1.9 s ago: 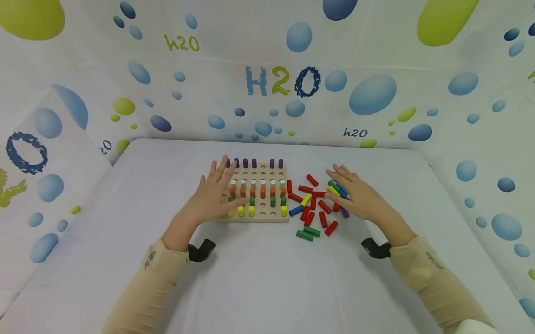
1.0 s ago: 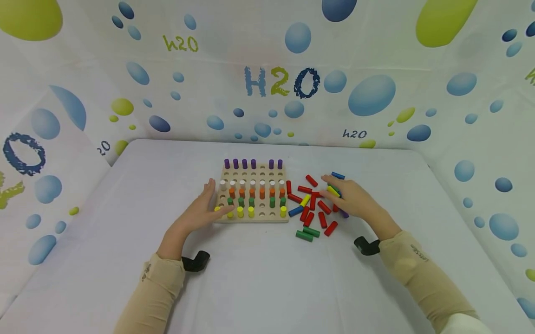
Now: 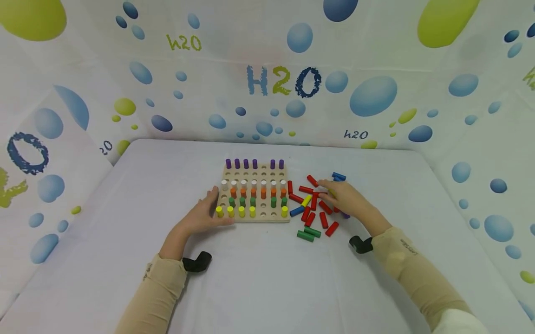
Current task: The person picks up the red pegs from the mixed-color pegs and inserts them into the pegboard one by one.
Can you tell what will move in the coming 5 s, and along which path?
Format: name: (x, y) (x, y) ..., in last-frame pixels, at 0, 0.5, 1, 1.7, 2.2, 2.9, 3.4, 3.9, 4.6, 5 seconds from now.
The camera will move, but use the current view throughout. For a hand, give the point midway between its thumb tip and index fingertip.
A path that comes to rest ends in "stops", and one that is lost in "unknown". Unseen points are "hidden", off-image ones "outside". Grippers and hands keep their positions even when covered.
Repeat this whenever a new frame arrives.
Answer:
red peg: (317, 195) (317, 195) (317, 195) (318, 194) (318, 194) (317, 190) (312, 185) (304, 181) (290, 178) (282, 175)
right hand: (311, 191) (309, 194) (309, 196) (308, 198) (307, 198) (308, 192) (303, 188) (296, 182) (282, 177) (274, 175)

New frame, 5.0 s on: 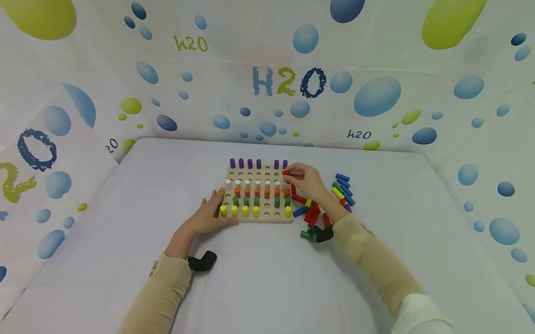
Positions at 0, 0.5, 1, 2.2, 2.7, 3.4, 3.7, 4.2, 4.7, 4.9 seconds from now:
red peg: (286, 174) (278, 171) (268, 170) (251, 166) (246, 165) (236, 166) stops
right hand: (278, 175) (269, 171) (259, 167) (242, 163) (237, 162) (228, 163) (228, 163) (225, 165) stops

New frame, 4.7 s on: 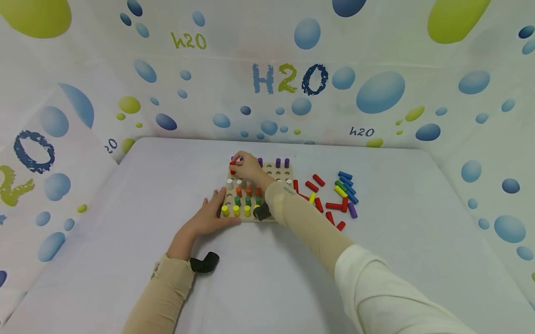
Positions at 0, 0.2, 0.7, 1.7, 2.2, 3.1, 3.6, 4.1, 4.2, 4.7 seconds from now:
right hand: (225, 165) (224, 165) (225, 165) (234, 160) (243, 161) (271, 163) (289, 161) (302, 165) (304, 165) (308, 170)

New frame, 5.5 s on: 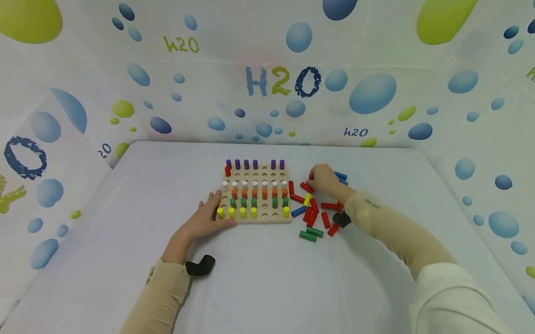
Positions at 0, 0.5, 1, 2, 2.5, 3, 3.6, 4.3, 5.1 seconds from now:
red peg: (312, 179) (312, 178) (313, 175) (311, 173) (301, 170) (287, 167) (273, 168) (261, 168) (250, 168)
right hand: (302, 181) (302, 182) (303, 176) (302, 168) (293, 165) (280, 162) (265, 162) (253, 163) (242, 163)

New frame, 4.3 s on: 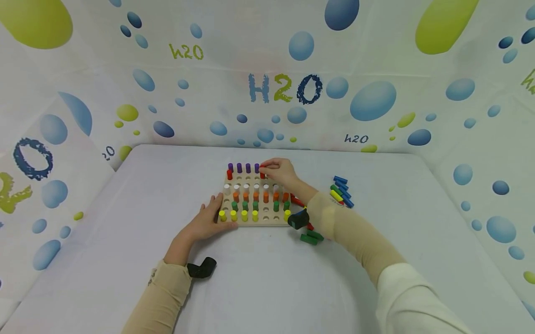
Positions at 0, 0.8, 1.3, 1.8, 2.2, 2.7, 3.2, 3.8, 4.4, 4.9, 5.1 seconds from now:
red peg: (262, 173) (251, 172) (245, 173) (241, 172) stops
right hand: (254, 167) (243, 167) (237, 168) (233, 166) (231, 168) (230, 170) (231, 172) (242, 167) (260, 170) (273, 175) (280, 175)

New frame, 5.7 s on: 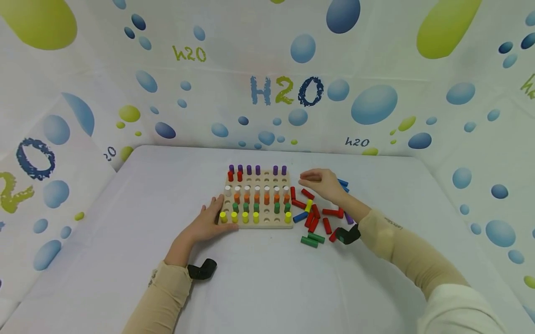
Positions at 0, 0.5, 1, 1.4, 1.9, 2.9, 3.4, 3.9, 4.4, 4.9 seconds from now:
red peg: (308, 194) (308, 194) (308, 194) (308, 194) (308, 194) (304, 195) (305, 192) (306, 190) (308, 186) (305, 183)
right hand: (293, 178) (300, 180) (298, 184) (298, 187) (296, 193) (295, 197) (295, 196) (297, 191) (298, 184) (296, 181)

